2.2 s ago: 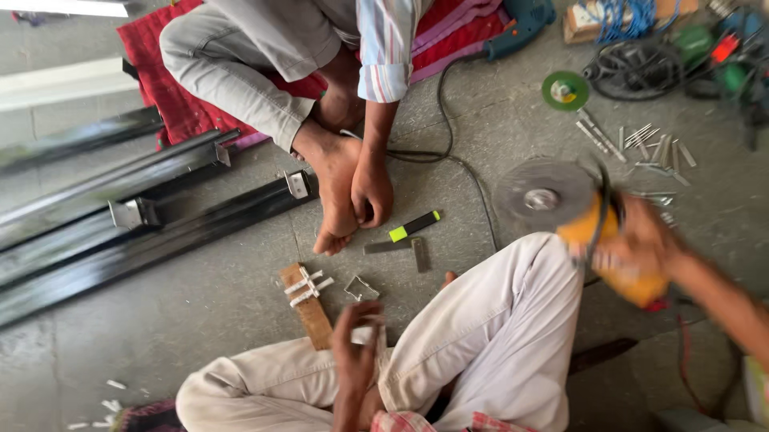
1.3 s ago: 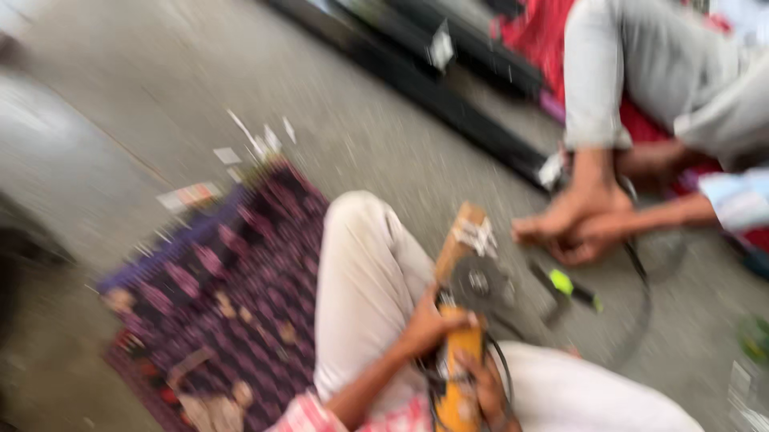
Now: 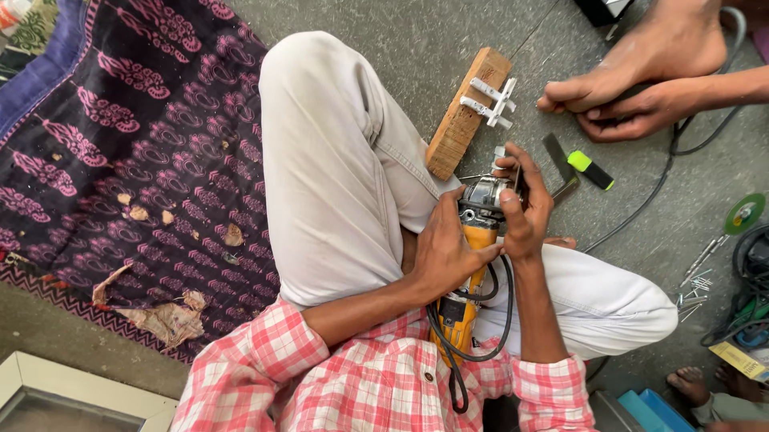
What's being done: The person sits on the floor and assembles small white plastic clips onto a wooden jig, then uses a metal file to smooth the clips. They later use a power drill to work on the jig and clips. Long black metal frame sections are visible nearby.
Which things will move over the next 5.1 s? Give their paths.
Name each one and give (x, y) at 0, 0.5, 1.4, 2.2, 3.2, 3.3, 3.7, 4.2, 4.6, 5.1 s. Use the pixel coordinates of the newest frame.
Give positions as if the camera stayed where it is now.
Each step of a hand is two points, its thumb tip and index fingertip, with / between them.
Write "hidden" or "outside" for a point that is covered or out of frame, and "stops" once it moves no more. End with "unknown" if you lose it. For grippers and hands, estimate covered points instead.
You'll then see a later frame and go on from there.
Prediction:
yellow angle grinder: (469, 264) (468, 264) (465, 268) (464, 267) (457, 277) (457, 281) (452, 272) (458, 266) (457, 261) (447, 271)
dark cutting disc: (519, 187) (525, 194) (529, 202) (530, 199) (549, 210) (547, 214) (545, 214) (567, 222) (566, 217) (533, 210)
metal grinder lock nut: hidden hidden (524, 213) (518, 209) (500, 215) (509, 217) (512, 208) (535, 210) (533, 207) hidden
left hand: (499, 247)/(459, 186) (500, 251)/(466, 191) (501, 261)/(474, 198) (498, 259)/(470, 196) (477, 266)/(463, 203) (477, 265)/(463, 203) (472, 253)/(461, 198) (477, 247)/(467, 190) (478, 244)/(467, 187) (468, 246)/(455, 191)
right hand: (508, 194)/(510, 148) (501, 203)/(502, 161) (570, 224)/(544, 166) (566, 207)/(547, 185) (537, 218)/(534, 216) (528, 218)/(527, 216) (500, 215)/(524, 202) (517, 236)/(526, 218) (512, 231)/(521, 207) (566, 213)/(549, 210)

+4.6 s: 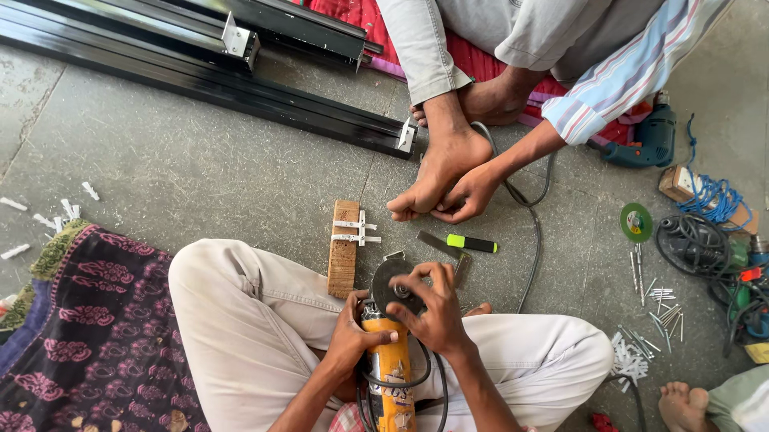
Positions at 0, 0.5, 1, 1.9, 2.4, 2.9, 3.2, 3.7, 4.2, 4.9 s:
yellow angle grinder: (389, 360) (389, 374) (387, 364) (384, 336) (378, 351) (376, 356) (382, 361) stops
dark cutting disc: (395, 287) (399, 292) (425, 259) (456, 233) (443, 183) stops
metal grinder lock nut: (401, 289) hidden hidden hidden hidden (410, 273) (388, 282) stops
left hand: (396, 337)/(375, 295) (394, 343)/(373, 303) (390, 334)/(369, 296) (391, 314)/(368, 280) (381, 320)/(358, 284) (381, 325)/(356, 289) (386, 332)/(361, 297) stops
right hand: (390, 314)/(398, 292) (436, 282)/(429, 285) (445, 262)/(441, 267) (457, 253)/(457, 260) (457, 253)/(445, 259) (404, 281)/(411, 260) (405, 289)/(395, 266) (400, 290)/(387, 273) (392, 295)/(389, 271) (396, 290)/(393, 278)

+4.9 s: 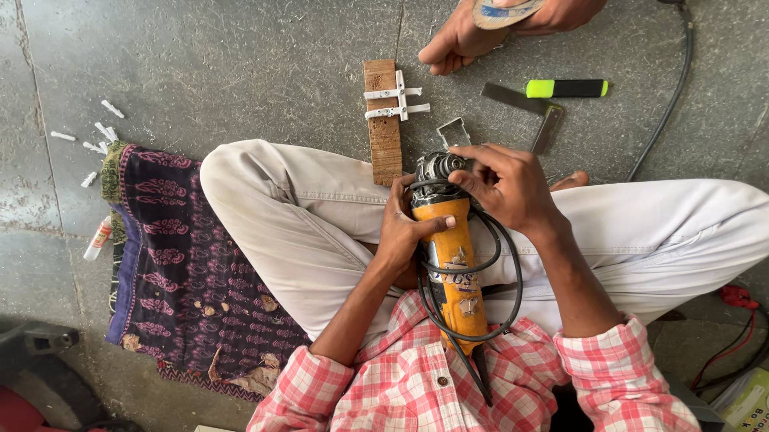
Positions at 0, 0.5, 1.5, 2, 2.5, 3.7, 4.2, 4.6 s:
yellow angle grinder: (452, 252) (450, 251) (448, 254) (447, 254) (451, 256) (449, 261) (436, 244) (440, 232)
metal grinder lock nut: (452, 164) (447, 166) (448, 168) (448, 169) (449, 170) (437, 175) (424, 180) (429, 154)
left hand: (452, 222)/(422, 178) (452, 222)/(422, 178) (451, 227)/(420, 182) (452, 226)/(419, 182) (453, 227)/(420, 183) (446, 231)/(418, 186) (446, 231)/(416, 188) (439, 206)/(406, 164)
right hand: (458, 177)/(459, 153) (463, 167)/(473, 166) (453, 179)/(454, 155) (453, 183)/(455, 152) (447, 180)/(465, 164) (434, 184)/(457, 164) (422, 176)/(452, 163) (430, 164)/(443, 144)

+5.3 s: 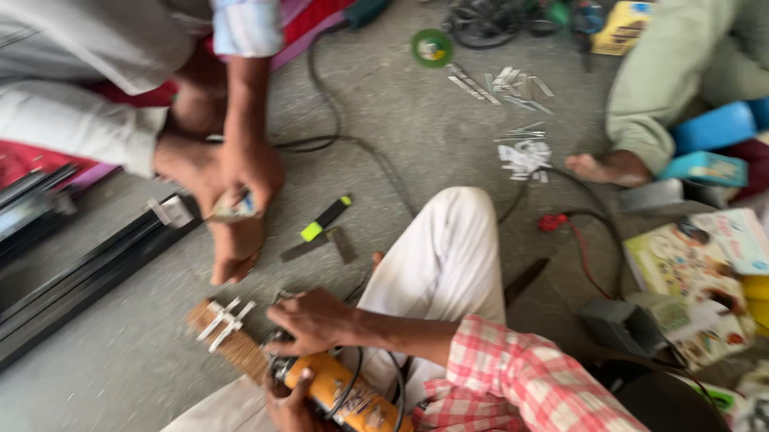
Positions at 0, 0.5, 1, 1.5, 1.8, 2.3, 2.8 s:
yellow angle grinder: (336, 389) (330, 393) (334, 386) (311, 372) (313, 377) (318, 395) (321, 397)
left hand: (309, 370)/(284, 354) (302, 373)/(275, 359) (304, 368)/(281, 353) (295, 358)/(273, 344) (289, 366)/(267, 351) (290, 379)/(268, 363) (291, 380)/(267, 366)
right hand: (270, 348)/(285, 321) (270, 351)/(274, 327) (263, 359)/(274, 335) (263, 352)/(274, 322) (267, 353)/(269, 326) stops

